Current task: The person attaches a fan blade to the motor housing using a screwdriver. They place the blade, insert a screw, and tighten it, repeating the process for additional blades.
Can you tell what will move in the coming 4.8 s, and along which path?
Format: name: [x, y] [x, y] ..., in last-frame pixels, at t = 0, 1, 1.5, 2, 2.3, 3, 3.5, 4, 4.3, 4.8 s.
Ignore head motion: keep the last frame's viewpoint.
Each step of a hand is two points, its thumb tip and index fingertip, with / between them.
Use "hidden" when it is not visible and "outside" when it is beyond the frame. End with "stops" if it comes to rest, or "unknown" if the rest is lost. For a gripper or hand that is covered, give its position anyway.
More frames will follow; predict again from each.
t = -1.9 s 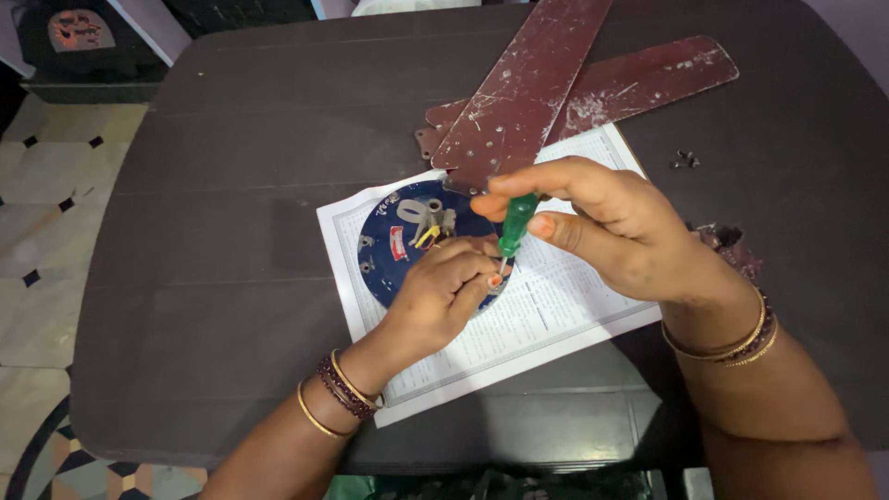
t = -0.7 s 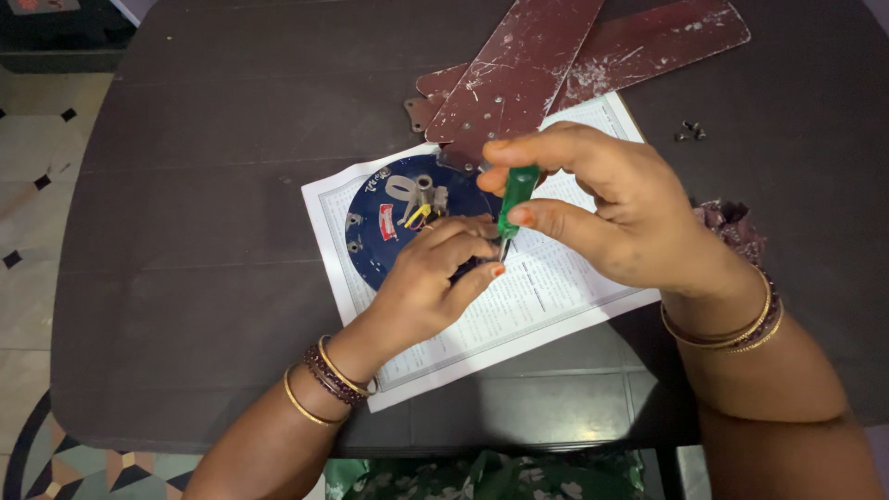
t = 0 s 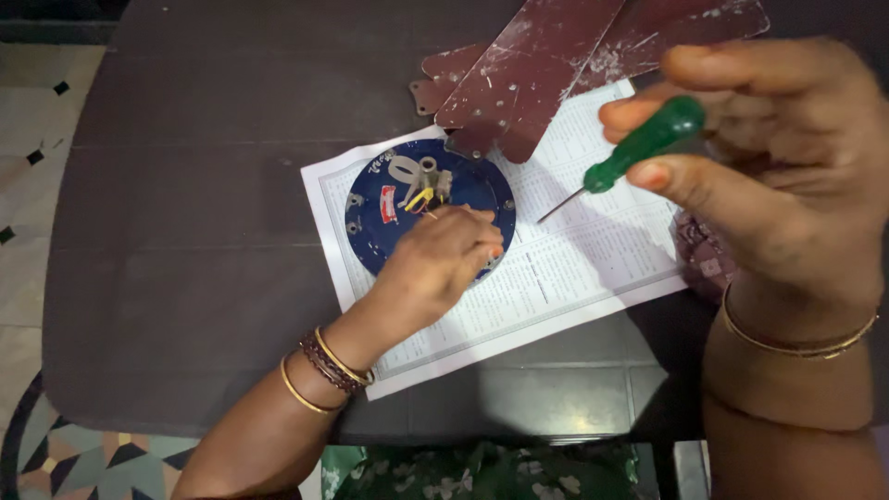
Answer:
green-handled screwdriver: [611, 169] [653, 189] [670, 215] [682, 236] [639, 204] [577, 193] stops
maroon patterned cloth: [702, 254] [702, 254] [702, 254] [702, 254] [702, 254] [709, 224] [494, 231] [546, 220] [508, 229] [503, 240]
round blue fan motor housing: [429, 211] [435, 203] [430, 201] [431, 195] [432, 192] [428, 196] [429, 203] [431, 210] stops
left hand: [493, 252]/[493, 244] [466, 272]/[455, 266] [449, 258]/[439, 251] [446, 262]/[446, 248] [452, 259]/[448, 246] [454, 257]/[443, 253] [457, 263]/[448, 259] [454, 270]/[447, 267] [441, 279]/[449, 262] [444, 275]/[450, 261]
right hand: [651, 153]/[683, 61] [708, 162]/[717, 114] [715, 198]/[717, 175] [724, 228]/[707, 221] [701, 211]/[709, 200] [685, 245]/[708, 210] [501, 288]/[476, 266] [542, 261]/[525, 246] [518, 297]/[480, 261] [506, 316]/[463, 296]

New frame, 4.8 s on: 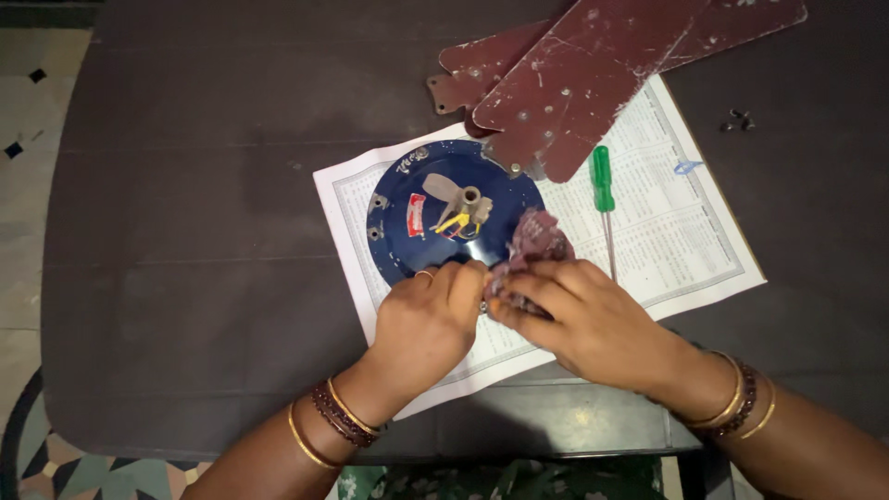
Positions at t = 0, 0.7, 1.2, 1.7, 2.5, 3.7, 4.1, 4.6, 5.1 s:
maroon patterned cloth: [532, 253] [562, 235] [655, 253] [682, 249] stops
left hand: [470, 290]/[478, 276] [483, 280]/[474, 276] [483, 278]/[475, 276] [509, 306]/[512, 296] [493, 293]/[497, 229] [493, 311]/[487, 285] stops
right hand: [536, 331]/[492, 312] [568, 281]/[538, 263] [659, 264]/[653, 241] [556, 309]/[540, 281] [556, 313]/[539, 293] [523, 287]/[511, 275] [515, 290]/[509, 274] [522, 288]/[509, 273] [524, 292]/[502, 275]

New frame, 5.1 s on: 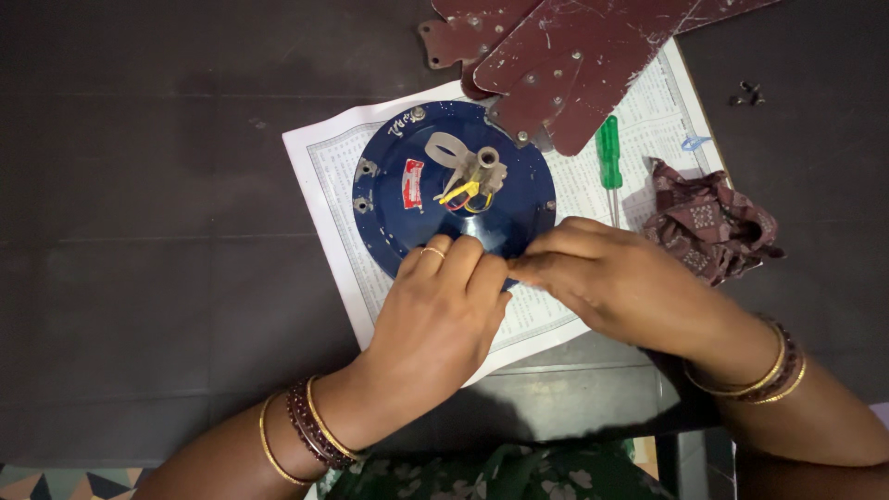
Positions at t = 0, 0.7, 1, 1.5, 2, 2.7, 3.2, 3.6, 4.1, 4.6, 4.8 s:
green-handled screwdriver: [611, 175] [611, 175] [611, 175] [607, 185] [672, 158] [661, 231] [613, 241] [613, 240] [608, 236] stops
round blue fan motor housing: [454, 200] [456, 206] [456, 206] [452, 209] [459, 216] [465, 218] stops
left hand: [505, 304]/[495, 288] [504, 304]/[498, 285] [504, 307]/[498, 287] [501, 307]/[492, 288] [518, 313]/[524, 270] [539, 299]/[526, 280] stops
right hand: [538, 290]/[515, 271] [522, 286]/[521, 268] [527, 287]/[528, 271] [604, 166]/[610, 154] [705, 117]/[708, 63] [765, 252]/[783, 166] [682, 259]/[671, 194] [684, 258]/[668, 189] [679, 254]/[657, 190] [678, 257]/[662, 193] [672, 252]/[653, 187]

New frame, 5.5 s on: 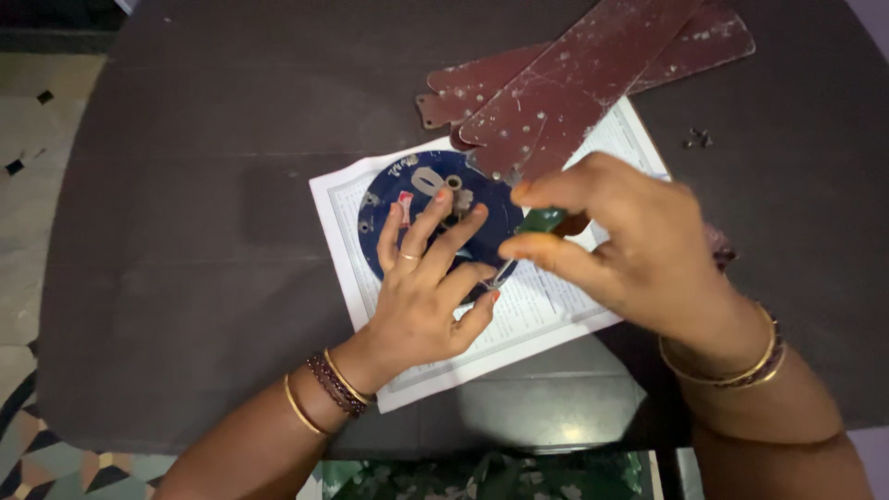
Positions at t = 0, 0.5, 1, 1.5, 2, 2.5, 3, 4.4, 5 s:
green-handled screwdriver: [525, 233] [509, 247] [526, 240] [525, 239] [521, 242] [520, 238] [532, 239] [522, 232] [532, 228]
scratched maroon fan blade: [576, 76] [591, 64] [596, 57] [575, 56] [565, 57] [546, 60] [529, 55] stops
left hand: [493, 292]/[486, 277] [499, 289]/[490, 264] [500, 285]/[490, 268] [502, 282]/[494, 262] [504, 284]/[497, 260] [503, 276]/[489, 266] [495, 273]/[499, 266] [511, 275]/[504, 253] [505, 270]/[503, 257]
right hand: [510, 259]/[529, 196] [534, 244]/[505, 202] [509, 259]/[548, 216] [500, 265]/[502, 215] [526, 259]/[528, 204] [497, 261]/[498, 213] [541, 249]/[548, 208] [514, 259]/[505, 200] [496, 259]/[519, 187]

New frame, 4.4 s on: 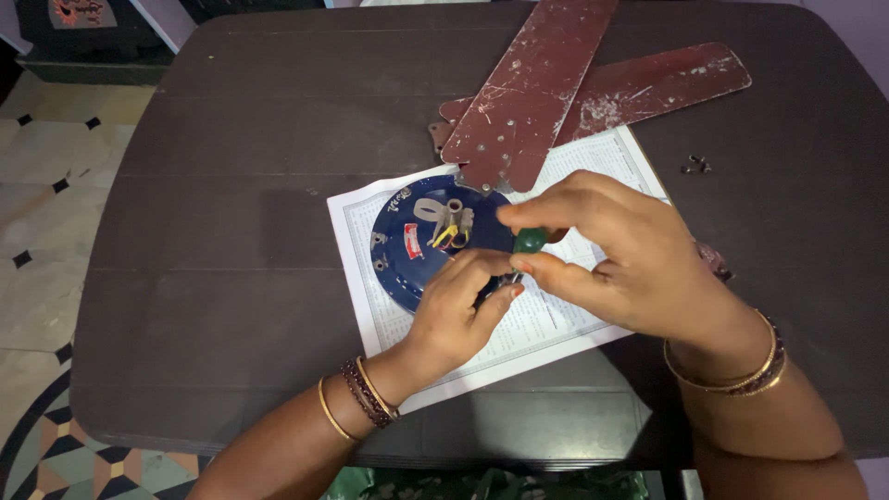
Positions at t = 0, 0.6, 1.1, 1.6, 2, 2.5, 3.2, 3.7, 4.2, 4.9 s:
green-handled screwdriver: [525, 249] [536, 246] [535, 260] [539, 247] [535, 256] [553, 249] [522, 258] [531, 248] [524, 258] [524, 264]
right hand: [518, 274]/[510, 219] [502, 274]/[524, 207] [558, 268]/[513, 232] [503, 269]/[541, 220] [558, 266]/[522, 224] [513, 270]/[575, 239] [539, 264]/[503, 223] [505, 272]/[534, 234] [509, 277]/[509, 240] [525, 286]/[518, 244]

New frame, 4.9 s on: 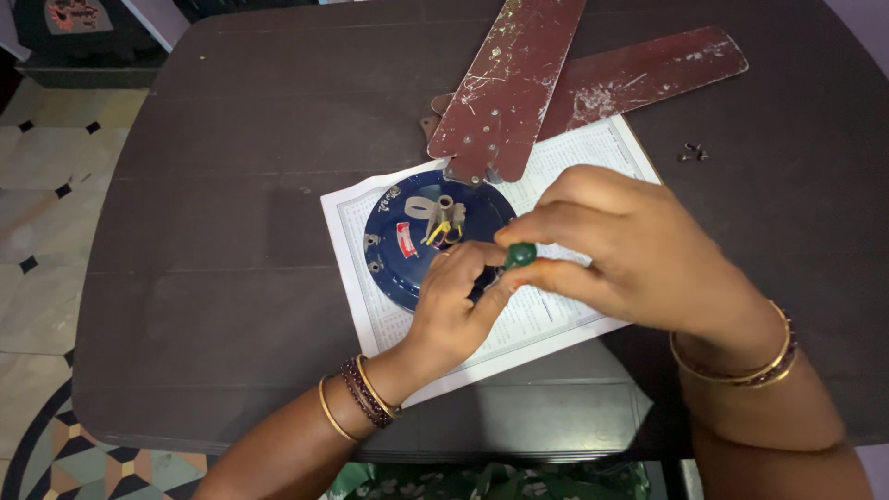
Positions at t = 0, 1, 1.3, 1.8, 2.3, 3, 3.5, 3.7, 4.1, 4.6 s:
green-handled screwdriver: [517, 258] [527, 240] [533, 239] [515, 245] [516, 241] [515, 245] [518, 251] [522, 257] [510, 311] [520, 248]
scratched maroon fan blade: [507, 76] [507, 76] [507, 76] [509, 57] [515, 65] [515, 65] [533, 71] [534, 72] [498, 70] [499, 70]
left hand: [512, 283]/[505, 263] [510, 293]/[503, 281] [510, 290]/[501, 276] [508, 288]/[501, 281] [507, 280]/[507, 258] [508, 278]/[505, 269] stops
right hand: [519, 280]/[510, 238] [526, 247]/[515, 209] [545, 233]/[518, 202] [520, 249]/[501, 220] [518, 246]/[506, 207] [514, 247]/[504, 206] [516, 256]/[512, 218] [516, 283]/[514, 239] [511, 344]/[496, 311] [518, 265]/[496, 232]

